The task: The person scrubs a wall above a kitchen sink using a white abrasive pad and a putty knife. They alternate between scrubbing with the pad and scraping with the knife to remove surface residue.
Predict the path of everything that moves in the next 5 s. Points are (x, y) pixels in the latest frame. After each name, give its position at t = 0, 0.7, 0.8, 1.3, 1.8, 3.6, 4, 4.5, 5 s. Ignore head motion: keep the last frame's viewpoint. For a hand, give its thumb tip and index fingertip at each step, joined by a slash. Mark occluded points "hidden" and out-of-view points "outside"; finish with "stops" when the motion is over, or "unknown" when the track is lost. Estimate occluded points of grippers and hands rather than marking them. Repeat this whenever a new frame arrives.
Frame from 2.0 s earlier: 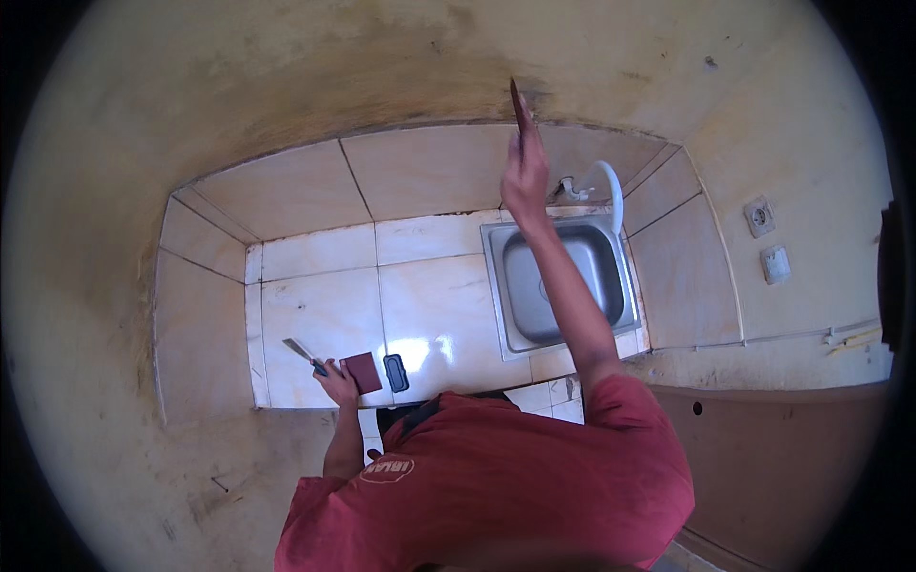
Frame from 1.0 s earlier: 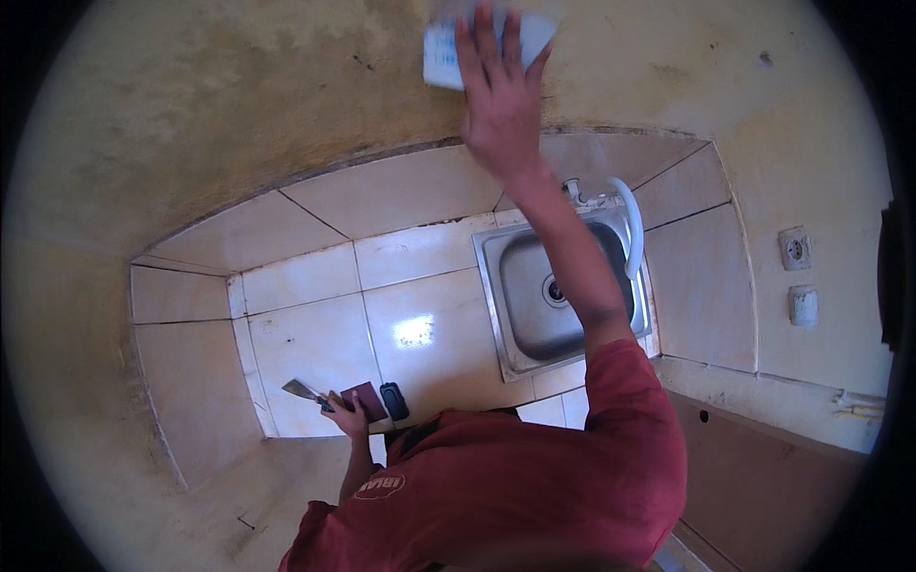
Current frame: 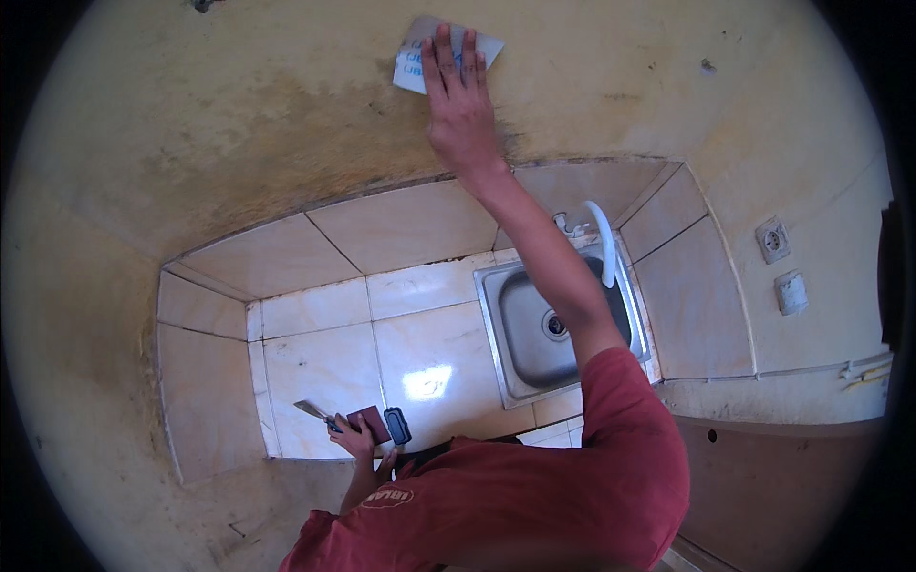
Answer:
white abrasive pad with blue print: (447, 57) (444, 51) (449, 92) (453, 90) (440, 60) (506, 35) (520, 43) (484, 66) (529, 17)
left hand: (359, 413)/(334, 412) (362, 412)/(335, 413) (362, 412)/(335, 413) (351, 415)/(334, 413) (344, 419)/(337, 405) (348, 419)/(335, 416) (346, 409)/(328, 411) (435, 380)/(408, 371) (438, 380)/(409, 370)
right hand: (441, 99)/(427, 47) (437, 93)/(428, 40) (449, 125)/(435, 77) (455, 122)/(440, 76) (436, 95)/(418, 50) (520, 69)/(504, 19) (495, 76)/(474, 42) (482, 98)/(457, 67) (452, 81)/(490, 12)

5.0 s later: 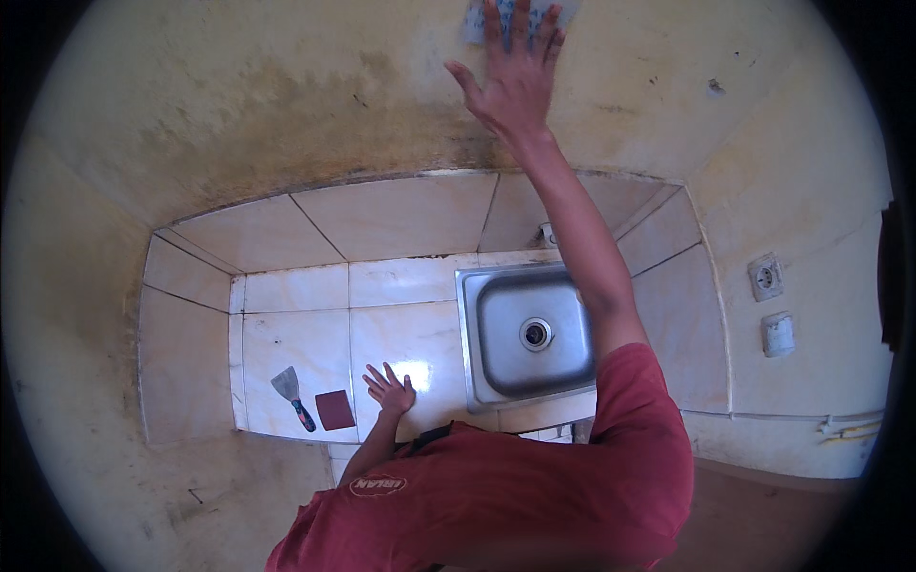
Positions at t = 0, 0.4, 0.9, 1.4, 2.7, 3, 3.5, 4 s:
white abrasive pad with blue print: (520, 19) (536, 6) (450, 22) (496, 12) (546, 12) (515, 18) outside (424, 66)
putty knife with black and red handle: (293, 398) (293, 398) (293, 398) (293, 398) (295, 396) (298, 398) (281, 388) (268, 340)
left hand: (409, 376)/(382, 363) (411, 376)/(382, 362) (412, 378)/(382, 363) (413, 376)/(383, 361) (311, 402)/(293, 405) (300, 412)/(286, 415) (298, 405)/(288, 406) (295, 351)/(295, 347)
right hand: (435, 79)/(479, 11) (419, 58)/outside (392, 84)/(417, 13) (428, 50)/outside (465, 38)/outside (467, 58)/(485, 9) (436, 42)/outside (380, 113)/(385, 61)

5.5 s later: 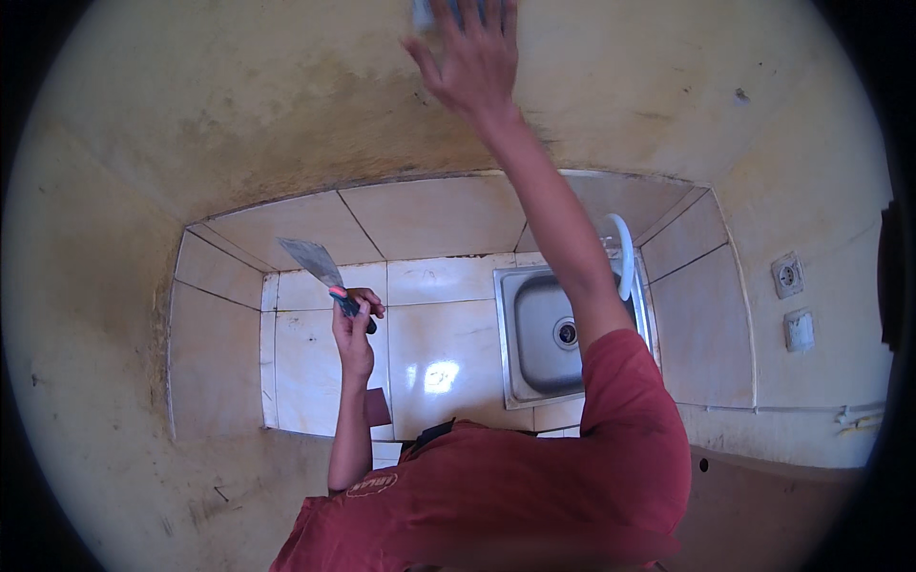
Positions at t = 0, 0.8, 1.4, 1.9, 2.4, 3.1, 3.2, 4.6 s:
white abrasive pad with blue print: (458, 11) (517, 43) (387, 240) (366, 307) (367, 341) (377, 345) (378, 342) (384, 341)
putty knife with black and red handle: (332, 282) (382, 144) (404, 235) (535, 141) (543, 132) (565, 146) (564, 149) (544, 118)
left hand: (365, 303)/(365, 304) (414, 169)/(418, 160) (418, 254)/(408, 251) (366, 325)/(363, 321) (365, 359)/(363, 356) (374, 361)/(373, 357) stops
right hand: (413, 58)/(432, 1) (490, 87)/(482, 48) (401, 265)/(413, 232) (535, 143)/(526, 161) (541, 125)/(535, 144) (559, 144)/(551, 154) (558, 147)/(551, 154) (543, 114)/(547, 122)

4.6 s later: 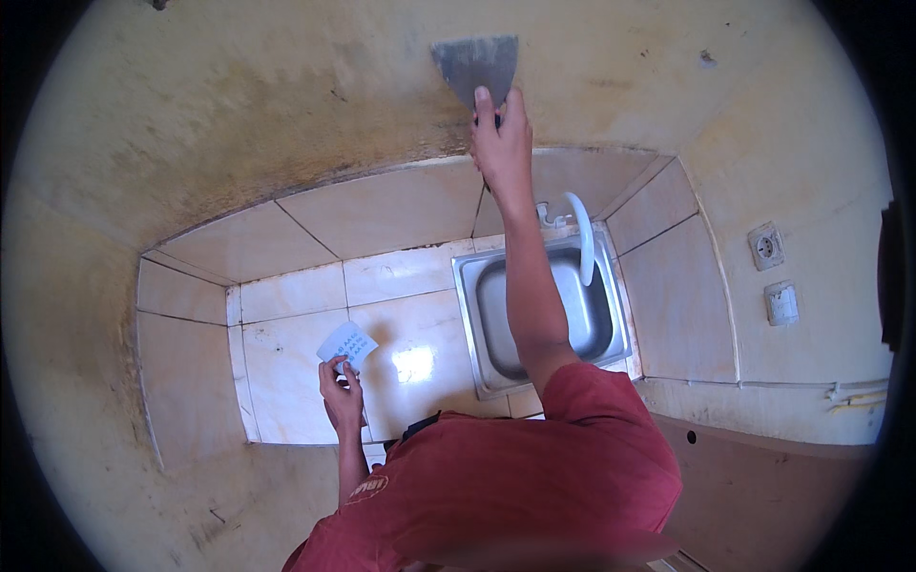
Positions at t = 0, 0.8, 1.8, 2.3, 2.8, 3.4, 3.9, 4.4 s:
white abrasive pad with blue print: (346, 346) (375, 324) (505, 47) (459, 53) (508, 17) (464, 56) (473, 13) outside
putty knife with black and red handle: (482, 97) (383, 294) (375, 357) (372, 370) stops
left hand: (346, 365)/(344, 360) (383, 327)/(346, 311) (389, 359)/(363, 352) (387, 376)/(363, 366) (385, 376)/(364, 365) (382, 382)/(361, 372) (408, 391)/(390, 373) (415, 396)/(403, 379)
right hand: (479, 93)/(487, 101) (379, 334)/(377, 292) (465, 66)/(504, 38) (478, 78)/(467, 43) (502, 63)/(487, 28) (473, 84)/(456, 51) (459, 67)/(449, 39) (494, 35)/(495, 2)

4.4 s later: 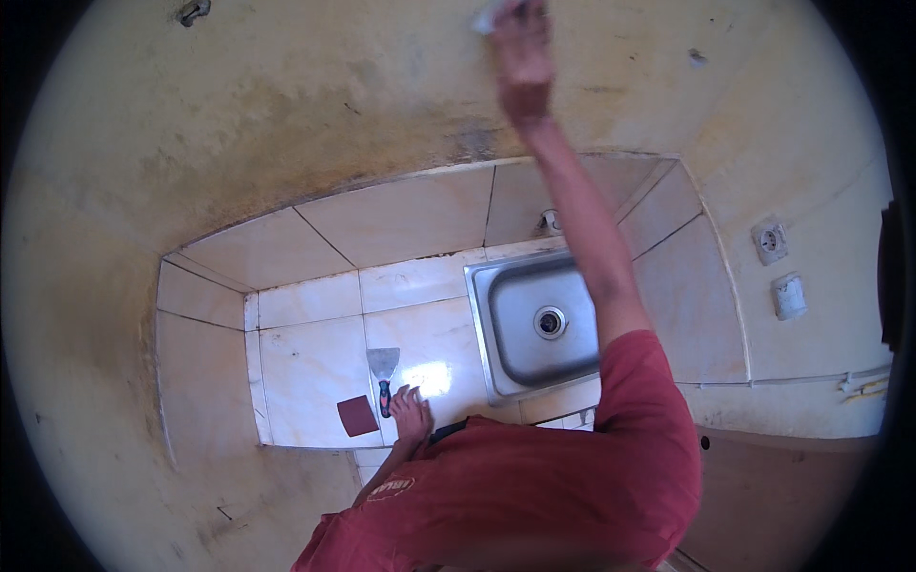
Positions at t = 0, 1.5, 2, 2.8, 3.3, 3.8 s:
white abrasive pad with blue print: (504, 14) outside outside (474, 2) (440, 57) (461, 19)
left hand: (428, 404)/(416, 388) (390, 431)/(382, 424) (378, 439)/(371, 434) (378, 433)/(374, 427) stops
right hand: (484, 50)/(482, 19) (480, 23)/outside (488, 35)/(470, 11) (469, 26)/outside (451, 62)/(425, 22) (459, 44)/(439, 0)

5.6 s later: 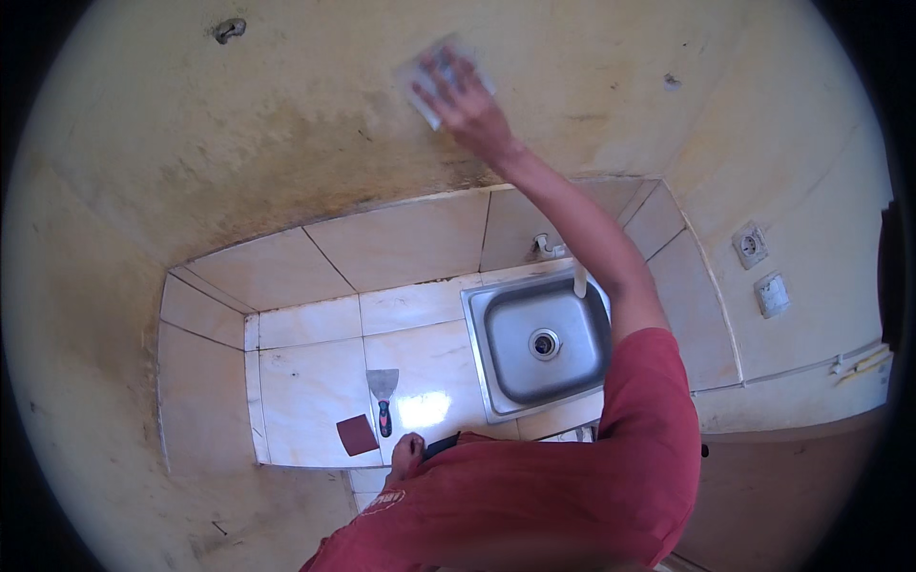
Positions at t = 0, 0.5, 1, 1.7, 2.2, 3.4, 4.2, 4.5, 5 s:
white abrasive pad with blue print: (445, 80) (512, 45) (518, 16) (490, 84) (468, 55) (502, 31) (505, 30) (492, 39) (513, 25)
left hand: (420, 438)/(420, 441) (416, 443)/(424, 437) (434, 455)/(421, 439) (426, 451)/(419, 438) (432, 452)/(422, 439) (427, 452)/(421, 441) (421, 450)/(419, 439) stops
right hand: (455, 87)/(426, 62) (507, 61)/(484, 29) (501, 33)/outside (480, 99)/(464, 63) (466, 72)/(444, 35) (495, 45)/(480, 1) (493, 50)/(480, 9) (486, 51)/(471, 9) (476, 47)/(497, 0)

